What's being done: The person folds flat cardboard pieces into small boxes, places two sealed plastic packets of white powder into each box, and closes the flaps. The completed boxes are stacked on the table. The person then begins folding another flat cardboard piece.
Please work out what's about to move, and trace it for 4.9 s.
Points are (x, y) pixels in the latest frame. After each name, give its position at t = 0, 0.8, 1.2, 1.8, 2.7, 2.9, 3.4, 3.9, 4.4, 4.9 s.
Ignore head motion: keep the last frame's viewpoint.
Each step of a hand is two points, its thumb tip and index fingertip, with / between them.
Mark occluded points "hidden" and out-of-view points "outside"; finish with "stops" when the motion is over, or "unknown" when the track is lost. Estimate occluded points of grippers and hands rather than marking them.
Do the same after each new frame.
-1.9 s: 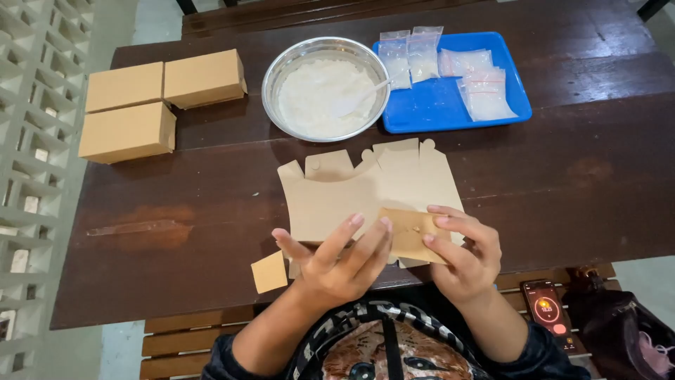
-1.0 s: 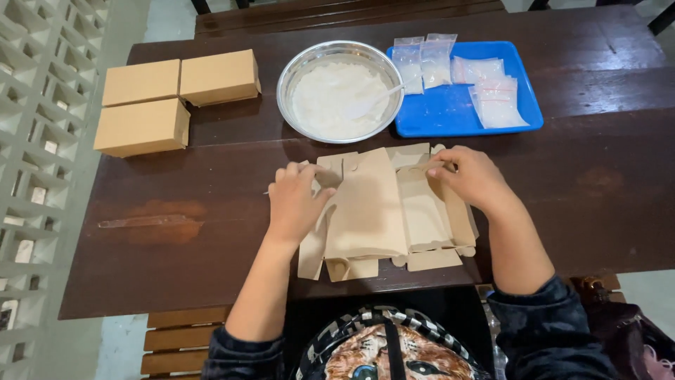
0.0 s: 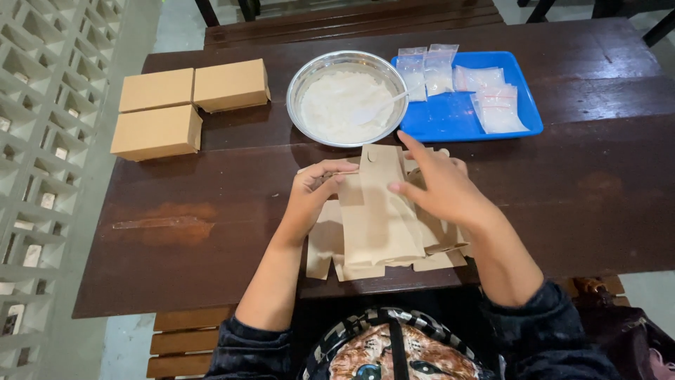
brown cardboard clamshell box: (382, 209) (390, 228) (389, 229) (398, 216) (360, 181) (346, 194) (356, 194) (363, 194) (346, 201) (354, 205)
left hand: (348, 174)/(353, 166) (355, 192)/(350, 180) (350, 180)/(347, 180) (365, 156)/(353, 169) (405, 199)/(400, 199) (410, 209)/(407, 210) (420, 220)/(416, 217) (405, 221)/(411, 210) (387, 217)/(386, 216) (383, 215)/(388, 211)
right hand: (396, 189)/(401, 136) (368, 169)/(366, 168) (363, 177)/(373, 181) (386, 141)/(388, 145) (424, 200)/(429, 206) (420, 206)/(427, 213) (419, 210)/(423, 211) (416, 215)/(422, 213) (403, 227)/(417, 211) (388, 236)/(416, 204)

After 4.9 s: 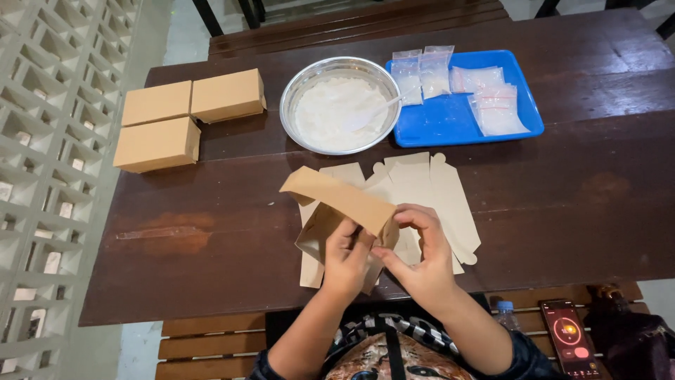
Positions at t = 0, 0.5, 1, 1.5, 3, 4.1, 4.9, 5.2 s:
brown cardboard clamshell box: (340, 216) (370, 232) (357, 228) (405, 220) (393, 208) (418, 232) stops
left hand: (370, 225)/(376, 221) (364, 229)/(362, 226) (376, 248)/(365, 232) (423, 318)/(431, 281) (394, 249)/(388, 238) (382, 272)/(379, 272) (379, 264)/(376, 261) (376, 261)/(375, 254)
right hand: (373, 248)/(401, 215) (374, 261)/(394, 217) (390, 268)/(398, 225) (472, 182)/(480, 188) (421, 235)/(431, 234) (410, 272)/(427, 271) (413, 269)/(428, 263) (407, 257)/(404, 228)

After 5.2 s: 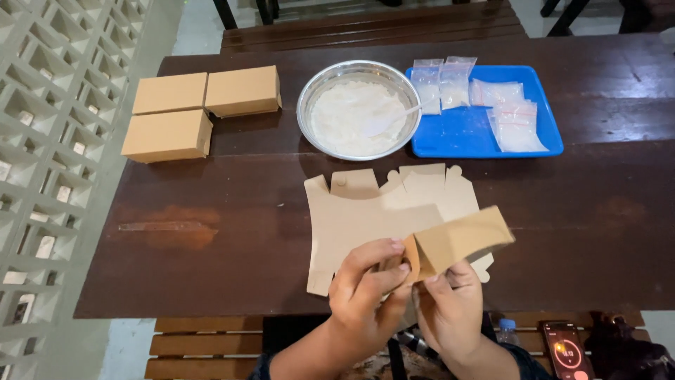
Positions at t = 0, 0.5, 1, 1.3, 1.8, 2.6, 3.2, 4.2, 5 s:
brown cardboard clamshell box: (443, 248) (480, 185) (477, 162) (482, 151) (445, 136) (431, 130) (426, 176) (392, 222) (392, 220)
left hand: (403, 278)/(403, 270) (423, 216)/(425, 205) (417, 193)/(413, 161) (410, 194)/(414, 149) (415, 181)/(416, 141) (407, 200)/(401, 123) (366, 141)/(370, 92) (360, 198)/(360, 188) (355, 190)/(362, 185)
right hand: (429, 273)/(424, 242) (453, 211)/(457, 189) (451, 192)/(457, 175) (434, 188)/(444, 174) (415, 186)/(428, 165) (407, 188)/(407, 168) (556, 130)/(542, 51) (429, 174)/(419, 155) (453, 157)/(451, 152)

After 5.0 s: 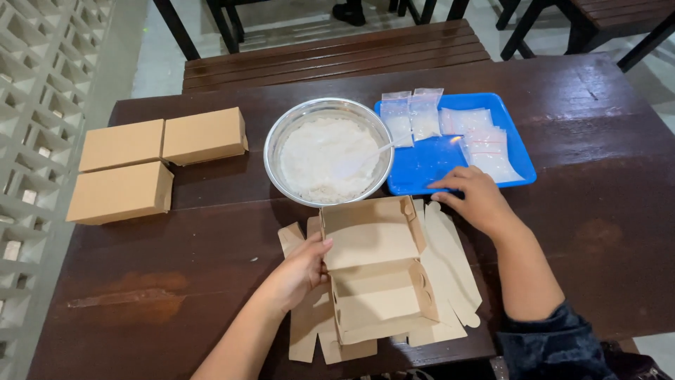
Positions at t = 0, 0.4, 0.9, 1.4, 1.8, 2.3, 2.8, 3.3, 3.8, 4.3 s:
brown cardboard clamshell box: (377, 267) (377, 270) (378, 267) (378, 272) (373, 262) (370, 256) (368, 254) (363, 247) stops
sealed packet of white powder: (397, 123) (397, 123) (399, 135) (403, 151) (408, 154) (451, 138) (393, 264) (373, 279) (375, 272) (380, 270)
left hand: (334, 240)/(341, 230) (336, 243)/(342, 236) (335, 241)/(340, 234) (338, 244)/(344, 231) (332, 241)/(338, 226) (329, 240)/(339, 227) (328, 238)/(339, 227) (323, 233)/(332, 220) stops
right hand: (433, 195)/(430, 190) (444, 206)/(440, 198) (409, 156)/(404, 140) (414, 160)/(421, 135) (414, 157)/(416, 129) (458, 125)/(464, 127) (401, 256)/(383, 255) (390, 273)/(365, 251) (407, 285)/(375, 282) (411, 287)/(380, 305)

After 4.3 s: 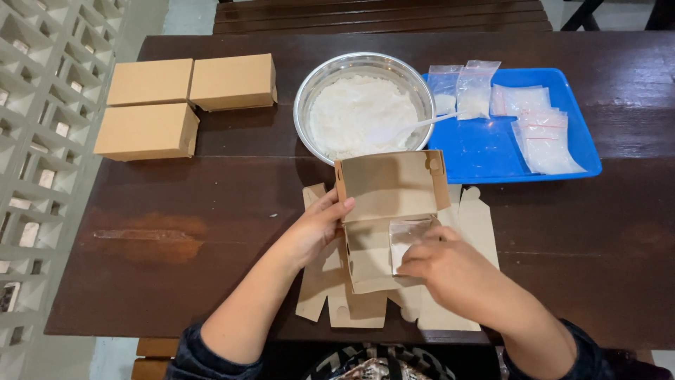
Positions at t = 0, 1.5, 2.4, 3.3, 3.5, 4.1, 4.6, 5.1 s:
sealed packet of white powder: (443, 91) (443, 91) (443, 91) (443, 91) (443, 91) (443, 91) (458, 108) (458, 109)
right hand: (435, 267)/(400, 279) (432, 263)/(397, 257) (427, 254)/(405, 252) (447, 237)/(447, 241) (496, 131)/(493, 143) (467, 138)/(442, 132) (464, 131)/(452, 111) (460, 124)/(453, 97)

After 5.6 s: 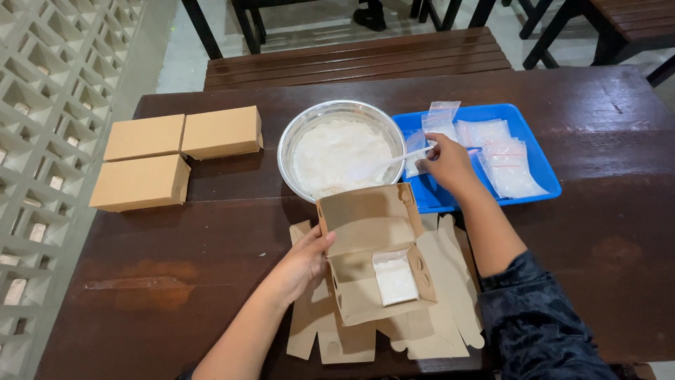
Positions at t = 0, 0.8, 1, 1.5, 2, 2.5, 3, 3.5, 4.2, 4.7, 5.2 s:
sealed packet of white powder: (417, 154) (427, 158) (438, 158) (449, 150) (441, 158) (491, 139) (373, 261) (340, 287) (342, 280) (347, 278) (342, 283)
right hand: (420, 164)/(426, 138) (434, 161)/(440, 158) (442, 163)/(450, 142) (449, 145)/(446, 149) (438, 166)/(452, 147) (488, 153)/(497, 134) (386, 273)/(372, 232) (364, 289)/(345, 264) (362, 315)/(348, 307) (351, 352)/(349, 300) (358, 346)/(348, 294)

